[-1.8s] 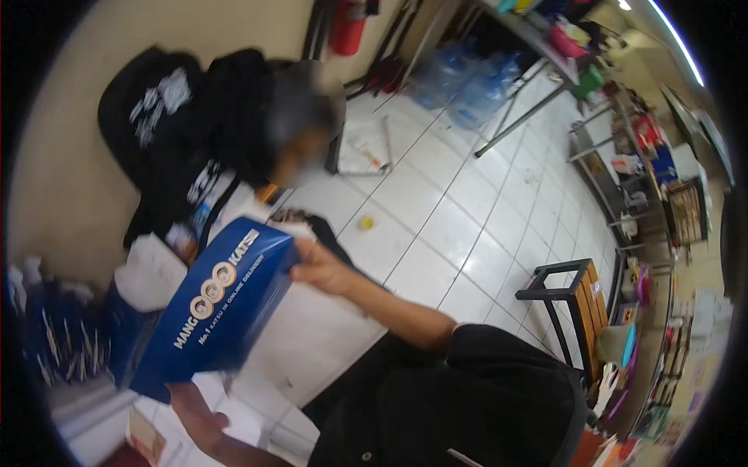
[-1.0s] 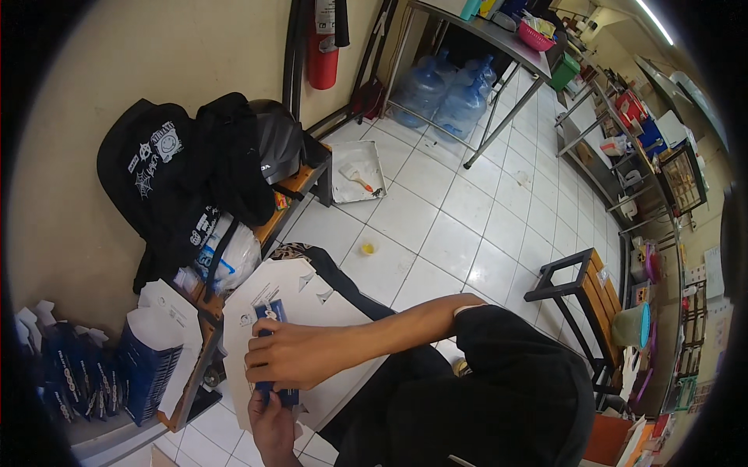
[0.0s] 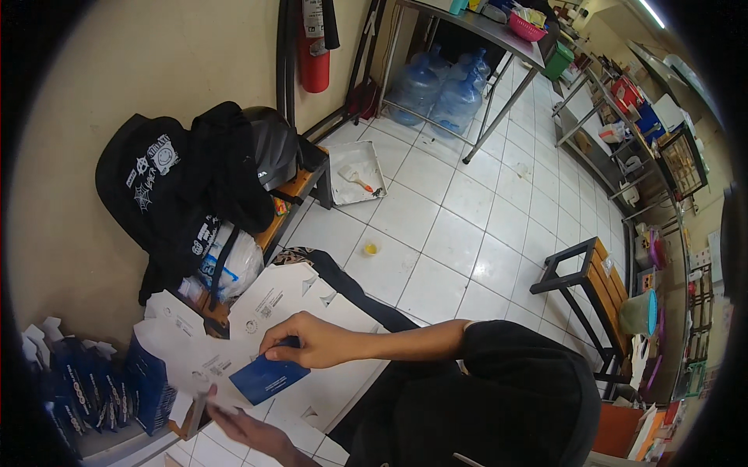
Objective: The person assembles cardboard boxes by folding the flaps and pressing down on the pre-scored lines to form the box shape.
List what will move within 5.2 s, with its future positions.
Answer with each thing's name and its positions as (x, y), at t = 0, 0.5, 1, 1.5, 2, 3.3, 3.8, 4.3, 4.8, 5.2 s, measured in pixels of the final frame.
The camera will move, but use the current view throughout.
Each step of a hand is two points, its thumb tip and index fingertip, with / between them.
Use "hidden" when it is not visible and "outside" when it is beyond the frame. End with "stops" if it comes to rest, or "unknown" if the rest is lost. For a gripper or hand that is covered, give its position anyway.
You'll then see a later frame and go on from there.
blue and white cardboard box: (234, 368) (233, 374) (233, 387) hidden hidden hidden hidden hidden hidden hidden
blue and white cardboard box: (321, 321) (321, 321) (321, 321) (321, 321) (321, 321) (257, 367) (272, 362) (281, 358) (293, 351) (292, 349)
left hand: (218, 410)/(203, 396) (242, 388)/(229, 378) (279, 409)/(244, 399) unknown
right hand: (270, 356)/(262, 354) (271, 383)/(266, 381) (264, 390)/(244, 370) (284, 303)/(277, 280) (307, 299)/(303, 281) (331, 354)/(337, 306) (336, 345)/(341, 302) (341, 351)/(339, 310) (346, 321)/(351, 290) (348, 316)/(352, 290)

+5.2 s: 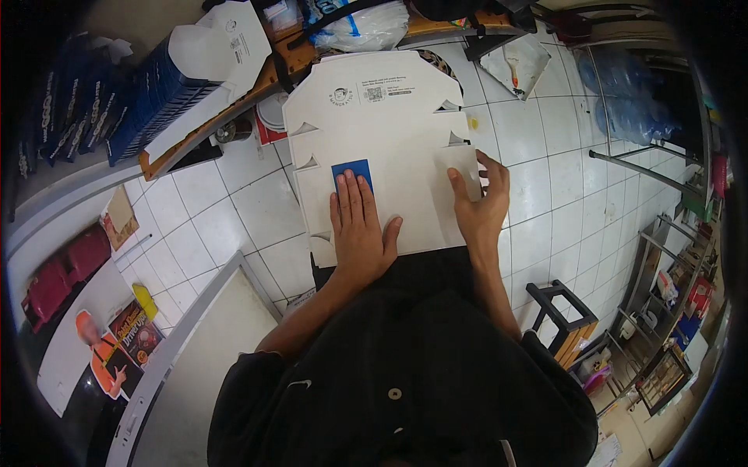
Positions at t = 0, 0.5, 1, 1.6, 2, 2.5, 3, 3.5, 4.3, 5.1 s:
right hand: (454, 172)/(478, 153) (464, 162)/(476, 144) (453, 168)/(460, 143) (455, 168)/(465, 151) (459, 173)/(469, 156) (462, 171)/(476, 159) (463, 170)/(479, 161) (469, 172)/(483, 161) (450, 196)/(467, 175) (432, 206)/(459, 178)

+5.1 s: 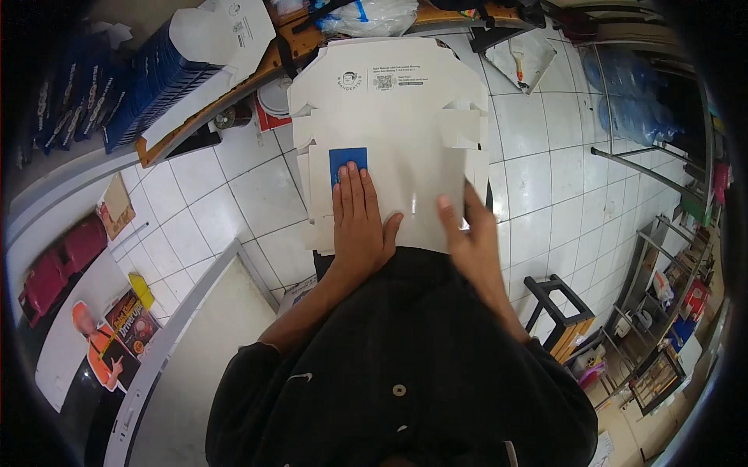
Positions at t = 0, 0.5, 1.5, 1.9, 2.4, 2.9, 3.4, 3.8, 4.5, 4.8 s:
blue and white cardboard box: (395, 149) (390, 148) (394, 146) (409, 77) (461, 26) (427, 18) (424, 24) (400, 22) (399, 133) (401, 166)
left hand: (397, 213)/(363, 172) (395, 216)/(364, 173) (440, 180)/(431, 177) (345, 58)/(371, 33) outside (419, 10)/outside (432, 23)/(426, 11) (387, 38)/(401, 21) (331, 192)/(326, 173) (357, 205)/(352, 184)
right hand: (440, 196)/(466, 168) (382, 194)/(424, 153) (505, 190)/(484, 190) (474, 330)/(470, 221) (523, 246)/(532, 142) (549, 210)/(543, 121) (509, 112)/(519, 81) (456, 94)/(475, 62) (433, 112)/(444, 69) (419, 151)/(429, 105)

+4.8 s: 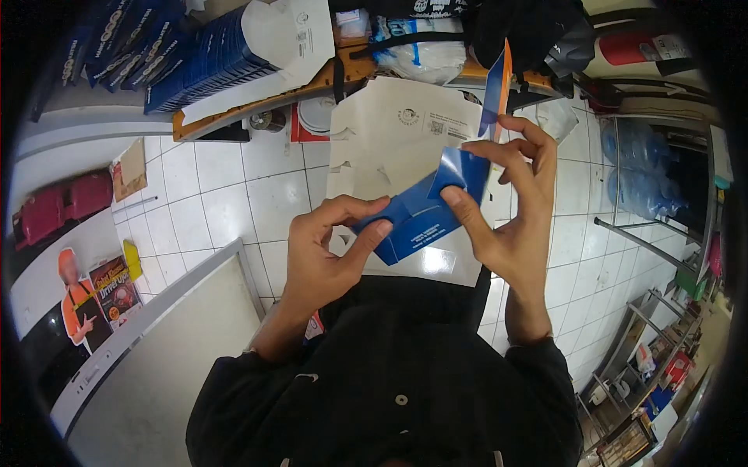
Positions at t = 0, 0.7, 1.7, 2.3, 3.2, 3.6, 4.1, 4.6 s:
blue and white cardboard box: (432, 198) (462, 202) (441, 169) (408, 175) (420, 166) (427, 160) (415, 162) (400, 152)
left hand: (386, 225)/(385, 205) (445, 253)/(434, 207) (414, 200)/(414, 169) (405, 184)/(407, 150) (381, 135)/(379, 97) (395, 132)/(408, 100) (410, 156)/(414, 127) (368, 214)/(372, 180)
right hand: (451, 189)/(467, 153) (455, 256)/(492, 209) (426, 243)/(422, 199) (431, 189)/(430, 150) (468, 171)/(458, 153) (471, 159)/(461, 152) (455, 178)/(446, 169) (464, 214)/(487, 167)

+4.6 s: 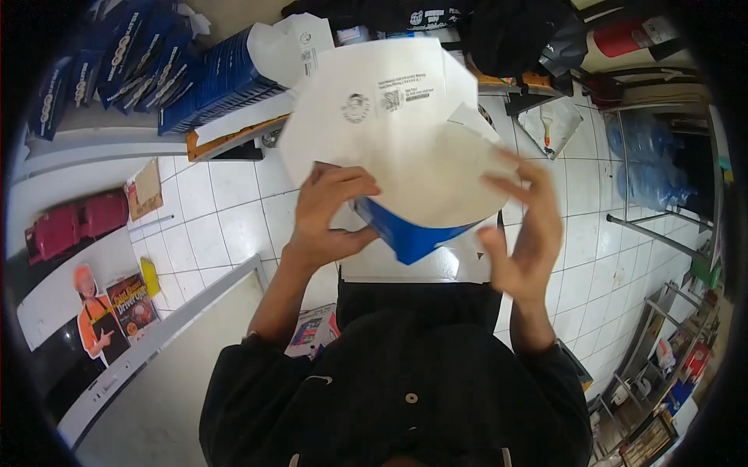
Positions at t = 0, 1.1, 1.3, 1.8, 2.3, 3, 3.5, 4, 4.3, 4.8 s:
blue and white cardboard box: (403, 163) outside hidden outside (315, 31) outside outside outside (297, 9) (305, 26)
left hand: (379, 224)/(380, 192) (385, 210)/(346, 177) (389, 213)/(345, 179) (387, 214)/(341, 181) (349, 189)/(323, 159) (314, 66)/(331, 47) (282, 35)/(291, 23) (288, 35)/(292, 29) (316, 42)/(319, 34) (303, 70)/(312, 59)
right hand: (466, 218)/(485, 172) (578, 38)/(530, 0) outside (360, 2)/(368, 10) (505, 208)/(526, 191) (514, 215)/(533, 199) (507, 215)/(526, 197) (504, 217)/(520, 199) stops

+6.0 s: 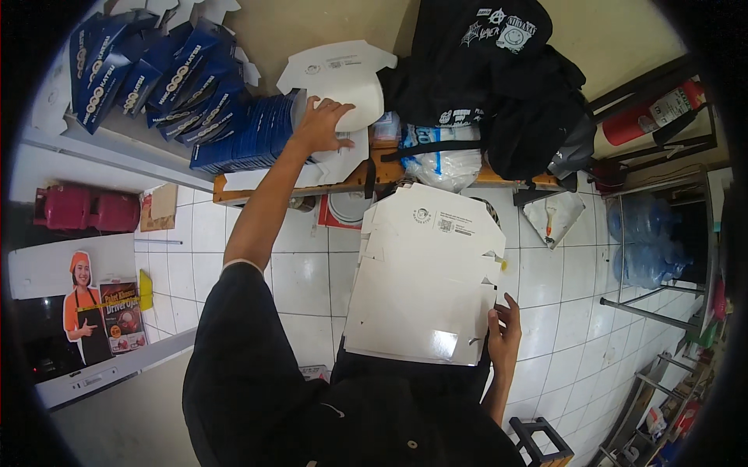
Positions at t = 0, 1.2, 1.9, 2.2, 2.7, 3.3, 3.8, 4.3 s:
blue and white cardboard box: (424, 277) (424, 277) (425, 284) (424, 284) (421, 283) (425, 288) (413, 273) (391, 235)
left hand: (340, 122)/(344, 106) (338, 160)/(320, 134) (394, 327)/(365, 291) (414, 338)/(402, 301) (459, 312)/(448, 282) (415, 282)/(424, 273) (388, 269)/(394, 254) (413, 261)/(418, 251)
right hand: (493, 310)/(506, 294) (485, 314)/(495, 302) (461, 322)/(495, 302) (412, 338)/(436, 309) (462, 328)/(458, 322) (493, 382)/(488, 332) (453, 331)/(441, 319) (451, 295)/(444, 278)

